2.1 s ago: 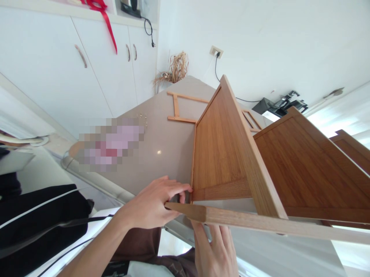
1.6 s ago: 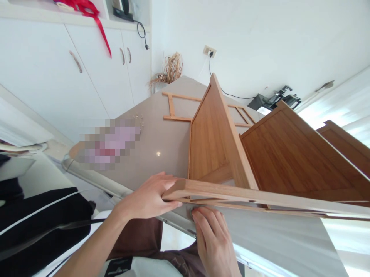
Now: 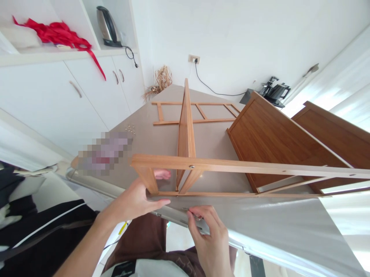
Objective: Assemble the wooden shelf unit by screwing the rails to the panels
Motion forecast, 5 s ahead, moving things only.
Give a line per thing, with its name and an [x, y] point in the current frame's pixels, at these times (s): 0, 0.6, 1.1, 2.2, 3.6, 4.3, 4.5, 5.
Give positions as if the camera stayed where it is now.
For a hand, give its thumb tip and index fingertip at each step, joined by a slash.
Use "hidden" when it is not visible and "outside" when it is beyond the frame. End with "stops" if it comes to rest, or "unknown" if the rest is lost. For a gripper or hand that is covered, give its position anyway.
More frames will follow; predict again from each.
partly assembled wooden shelf unit: [188, 146] [197, 154] [209, 155] [218, 155] [214, 152] [216, 150] stops
small metal hex key: [187, 209] [178, 202] hidden hidden hidden hidden hidden hidden
left hand: [167, 198]/[167, 176] [166, 195]/[172, 182] [163, 198]/[176, 180] stops
right hand: [194, 214]/[190, 214] [185, 205]/[180, 208] [183, 209]/[180, 209] [184, 209]/[184, 216] [190, 212]/[178, 205] [185, 213]/[178, 207] [186, 215]/[178, 207] [187, 216]/[178, 211]

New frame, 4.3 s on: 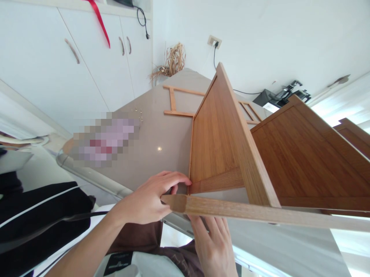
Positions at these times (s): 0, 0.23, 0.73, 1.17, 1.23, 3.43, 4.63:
left hand: [170, 203]/[188, 187] [174, 204]/[189, 187] [178, 199]/[188, 186] [174, 206]/[188, 187] [174, 205]/[188, 187] unknown

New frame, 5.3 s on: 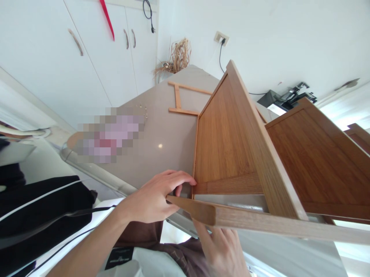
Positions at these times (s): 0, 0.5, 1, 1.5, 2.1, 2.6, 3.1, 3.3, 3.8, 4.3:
partly assembled wooden shelf unit: [263, 165] [254, 167] [251, 164] [259, 166] [263, 167] [257, 167] [244, 163] [242, 162] [246, 160] [242, 166]
right hand: [207, 232]/[192, 217] [200, 221]/[194, 220] [203, 225]/[194, 216] [201, 224]/[191, 216] [200, 224]/[193, 214] [200, 224]/[192, 217] [198, 216]/[193, 210] [198, 216]/[194, 212] [198, 220]/[193, 215] [204, 222]/[192, 215]

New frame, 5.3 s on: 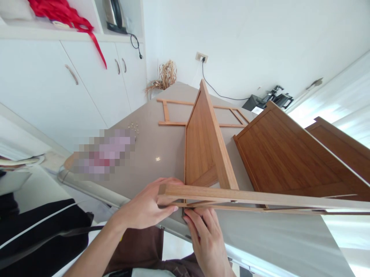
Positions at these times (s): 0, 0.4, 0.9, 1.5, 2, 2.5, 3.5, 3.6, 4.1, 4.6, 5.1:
partly assembled wooden shelf unit: [219, 160] [214, 158] [219, 163] [221, 170] [224, 168] [225, 155] [227, 141] [227, 142] [222, 145] [231, 143] [236, 137]
left hand: [174, 204]/[182, 187] [175, 204]/[177, 197] [175, 205]/[184, 190] [174, 205]/[182, 191] [176, 207]/[184, 191] [175, 203]/[179, 196] [183, 207]/[189, 187] [183, 207]/[189, 187] [189, 203]/[189, 189] [193, 199]/[190, 189] [194, 196]/[191, 189]
right hand: [190, 219]/[186, 213] [191, 220]/[186, 218] [191, 219]/[190, 214] [198, 226]/[193, 220] [197, 225]/[193, 216] [189, 220]/[191, 213] [183, 220]/[184, 214] [185, 220]/[184, 215] [186, 221]/[186, 211] [193, 220]/[209, 211] [190, 224]/[189, 219]

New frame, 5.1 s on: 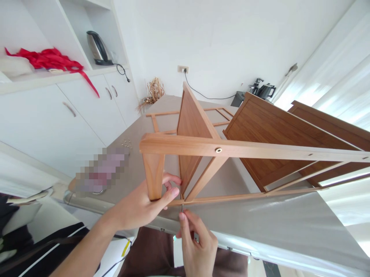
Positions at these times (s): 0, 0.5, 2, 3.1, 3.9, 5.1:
partly assembled wooden shelf unit: [207, 134] [202, 134] [193, 133] [201, 142] [199, 148] [181, 146]
left hand: [177, 191]/[179, 186] [178, 193]/[179, 186] [175, 190]/[178, 182] [175, 191]/[178, 188] [173, 196]/[176, 191] [166, 199]/[169, 187]
right hand: [183, 218]/[181, 215] [180, 217]/[184, 214] [187, 213]/[187, 220] [181, 211]/[172, 212] [179, 209]/[172, 214] [176, 211]/[169, 234]

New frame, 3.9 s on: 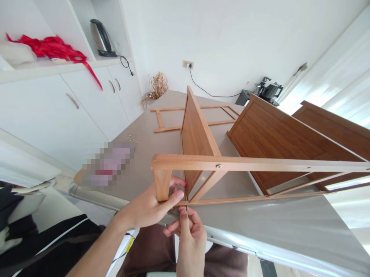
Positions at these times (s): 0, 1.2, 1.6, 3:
partly assembled wooden shelf unit: [208, 146] [190, 143] [190, 135] [194, 63]
left hand: [182, 194]/[184, 188] [174, 197]/[177, 184] [172, 191]/[175, 185] [135, 149]/[149, 154]
right hand: [186, 207]/[178, 212] [183, 209]/[175, 231] [185, 230]/[183, 246] outside

